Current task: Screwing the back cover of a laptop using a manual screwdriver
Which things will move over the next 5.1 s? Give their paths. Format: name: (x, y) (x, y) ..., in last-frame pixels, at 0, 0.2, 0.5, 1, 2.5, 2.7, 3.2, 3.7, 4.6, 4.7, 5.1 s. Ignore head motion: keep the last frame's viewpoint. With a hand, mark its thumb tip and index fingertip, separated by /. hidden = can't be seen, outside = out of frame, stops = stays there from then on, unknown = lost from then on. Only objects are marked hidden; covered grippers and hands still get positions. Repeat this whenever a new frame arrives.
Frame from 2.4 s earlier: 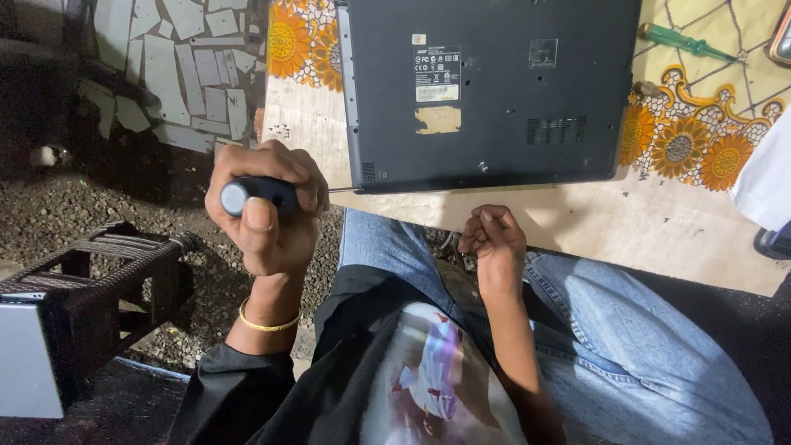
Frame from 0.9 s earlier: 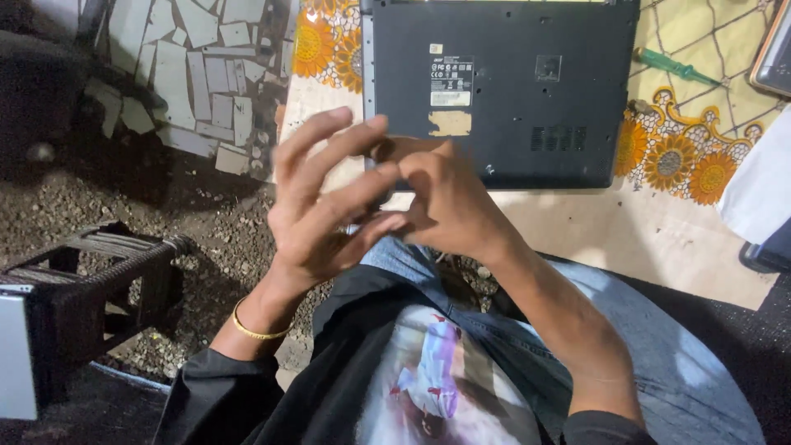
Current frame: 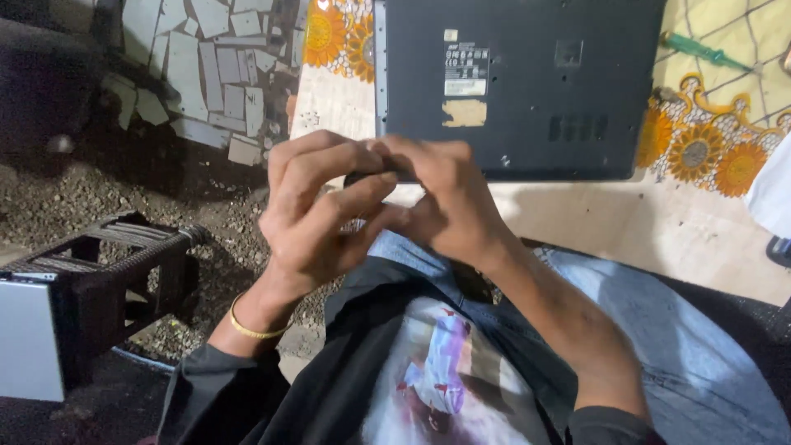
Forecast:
dark blue-handled screwdriver: (368, 180) (370, 185) (372, 193) (376, 176) (354, 188) (337, 179) (414, 216) (435, 216) (606, 277) (593, 277) (595, 282)
black Acer laptop: (514, 77) (514, 77) (514, 77) (514, 77) (514, 77) (514, 77) (536, 83) (530, 79) (546, 84) stops
tiny black screw: hidden hidden hidden hidden hidden hidden hidden hidden (530, 245) (527, 248) (522, 229)
left hand: (389, 205)/(385, 179) (363, 205)/(391, 150) (367, 212)/(390, 162) (397, 205)/(397, 169) (376, 200)/(353, 152) (332, 187)/(316, 134) (425, 149)/(442, 158) (449, 146)/(467, 157) (508, 304)/(561, 356) (466, 323)/(529, 370) (559, 358)/(586, 387)
right hand: (371, 199)/(374, 185) (366, 205)/(368, 172) (371, 210)/(372, 177) (355, 211)/(371, 161) (425, 221)/(439, 144) (499, 205)/(507, 176) (709, 217)/(711, 216) (635, 196)/(640, 191) (533, 229)/(526, 231) (530, 227)/(525, 231) (527, 223)/(522, 225)

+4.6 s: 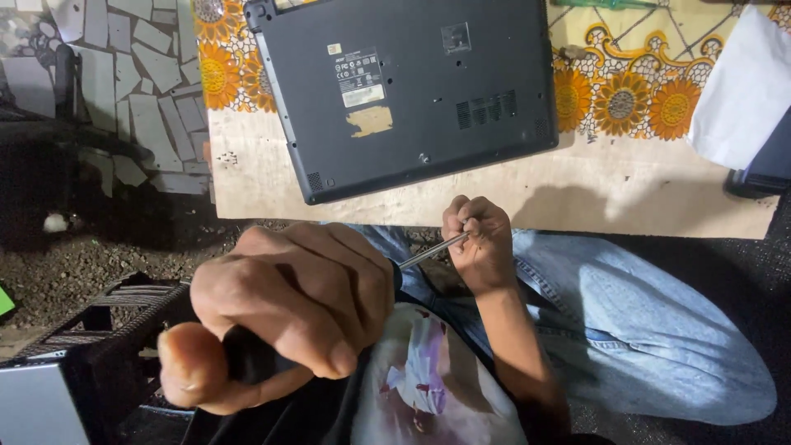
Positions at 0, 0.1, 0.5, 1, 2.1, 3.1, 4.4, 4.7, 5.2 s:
dark blue-handled screwdriver: (346, 297) (347, 296) (331, 304) (315, 303) (320, 192) (402, 193) (413, 179) (416, 175) (421, 167)
tiny black screw: (468, 234) (470, 236) (460, 218) (457, 214) hidden hidden hidden hidden hidden
left hand: (136, 372)/(310, 389) (92, 401)/(277, 410) (206, 415)/(353, 412) (190, 380)/(336, 382) (297, 157)/(356, 186) (414, 186)/(444, 199) (414, 217)/(446, 174) (433, 223)/(466, 161) (435, 199)/(435, 121)
right hand: (466, 217)/(464, 220) (466, 215)/(466, 219) (463, 211)/(459, 215) (461, 208)/(454, 211) (463, 198)/(446, 199) (426, 191)/(421, 195) (411, 201)/(419, 146) (411, 194)/(419, 148) (420, 162)/(437, 163)

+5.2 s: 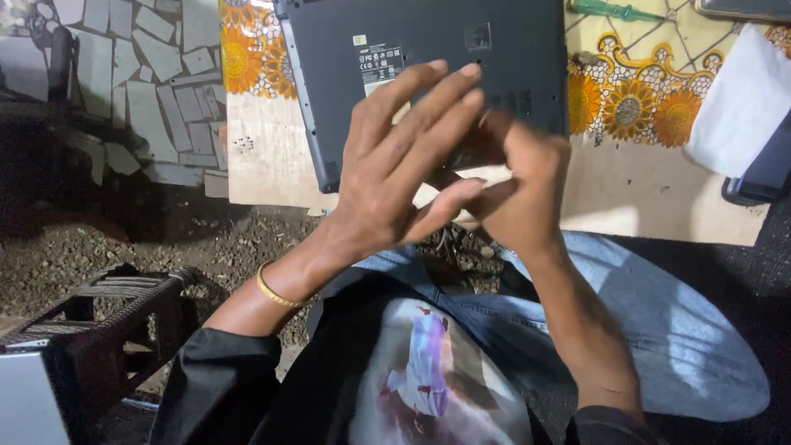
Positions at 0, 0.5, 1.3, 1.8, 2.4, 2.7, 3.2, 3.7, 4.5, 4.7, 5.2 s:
dark blue-handled screwdriver: (455, 156) (448, 165) (415, 137) (444, 173) (365, 161) (319, 153) (232, 139) (279, 178) (271, 157) (267, 215) (321, 258)
black Acer laptop: (430, 70) (430, 70) (430, 70) (430, 70) (430, 70) (430, 70) (432, 70) (412, 91) stops
left hand: (471, 184)/(477, 110) (473, 152)/(475, 108) (441, 152)/(412, 95) (455, 192)/(463, 140) (467, 218)/(498, 187) (453, 236)/(511, 179) (222, 121)/(166, 60) (265, 139)/(261, 124) (212, 130)/(224, 109) (135, 239)/(220, 214) (168, 346)/(263, 280)
right hand: (450, 153)/(466, 155) (430, 168)/(428, 138) (433, 177)/(440, 127) (435, 181)/(440, 164) (440, 152)/(459, 166) (462, 193)/(490, 201) (538, 141)/(571, 105) (662, 161)/(660, 157) (605, 178)/(605, 175) (496, 190)/(502, 183) (453, 213)/(441, 216)

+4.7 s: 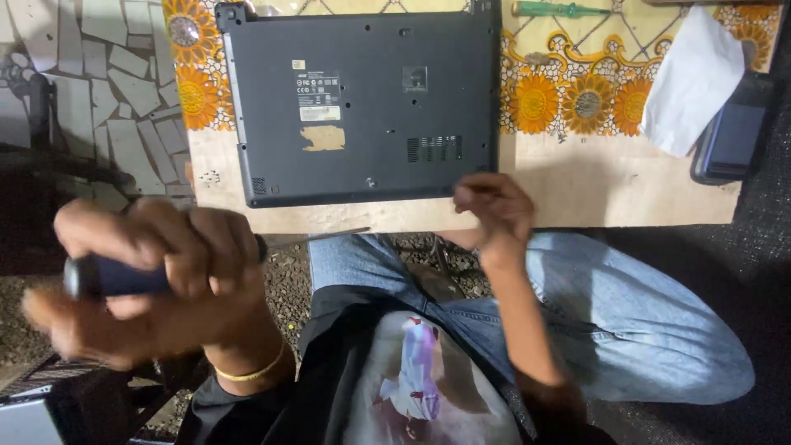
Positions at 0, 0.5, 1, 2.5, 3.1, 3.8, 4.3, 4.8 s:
dark blue-handled screwdriver: (198, 260) (241, 304) (247, 305) (420, 186) (439, 197) (479, 231) (486, 221) (528, 188)
left hand: (50, 306)/(147, 266) (61, 426)/(182, 333) (85, 438)/(202, 342) (457, 188)/(464, 188) (485, 205)/(484, 203) (500, 250)/(495, 201) (523, 250)/(504, 194) (553, 220)/(547, 163)
right hand: (464, 192)/(469, 185) (419, 221)/(409, 226) (415, 225)/(405, 228) (430, 231)/(413, 242) (444, 232)/(437, 252) (521, 198)/(501, 211) (536, 208)/(525, 213) (530, 210)/(524, 214)

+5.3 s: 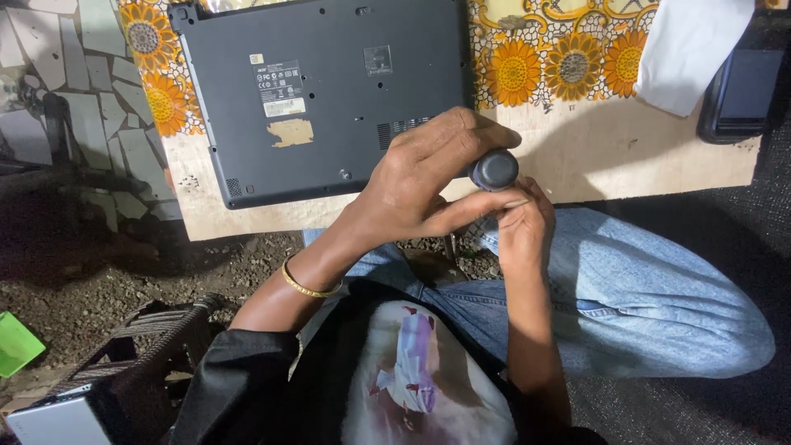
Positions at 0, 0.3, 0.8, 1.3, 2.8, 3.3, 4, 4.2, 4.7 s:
dark blue-handled screwdriver: (493, 169) (497, 164) (505, 187) (525, 184) hidden (524, 169) (448, 136) (404, 126) (396, 145)
left hand: (511, 201)/(512, 143) (510, 197)/(516, 134) (535, 220)/(558, 137) (560, 230)/(600, 152) (538, 241)/(585, 210) (503, 228)/(569, 184) (460, 151)/(458, 87) (428, 146)/(409, 81) (405, 160)/(378, 94)
right hand: (516, 193)/(515, 185) (514, 209)/(513, 191) (518, 187)/(533, 174) (536, 220)/(552, 147) (503, 221)/(520, 214) (514, 169)/(533, 164) (463, 176)/(471, 156) (454, 176)/(461, 156) (444, 178)/(464, 153)

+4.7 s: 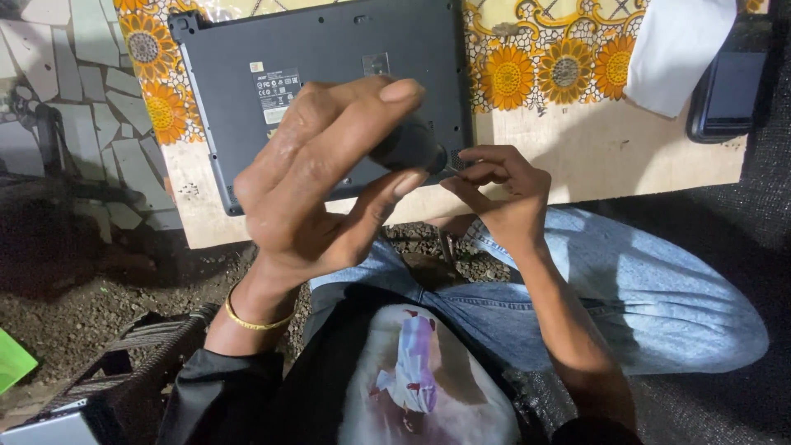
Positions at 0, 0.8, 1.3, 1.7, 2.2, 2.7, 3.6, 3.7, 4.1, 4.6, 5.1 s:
dark blue-handled screwdriver: (409, 146) (344, 147) (335, 152) (318, 131) (251, 121) (250, 128) (231, 144) (230, 150) (219, 155) (248, 187) (112, 202)
tiny black screw: hidden hidden hidden hidden (423, 192) (424, 198) (417, 192) (416, 192) (413, 192) (409, 185) (368, 146)
left hand: (417, 161)/(393, 97) (328, 169)/(258, 69) (318, 178)/(248, 72) (303, 139)/(232, 32) (222, 118)/(130, 26) (211, 129)/(119, 35) (206, 159)/(78, 58) (201, 166)/(75, 74) (193, 174)/(61, 76) (257, 198)/(142, 148) (118, 181)/(174, 155)
right hand: (446, 180)/(465, 155) (447, 203)/(464, 193) (442, 202)/(458, 194) (431, 201)/(452, 181) (415, 213)/(434, 168) (418, 205)/(421, 196) (411, 196)/(418, 190) (412, 197)/(419, 191) (411, 199)/(417, 190) (404, 188)/(412, 184) (363, 155)/(369, 149)

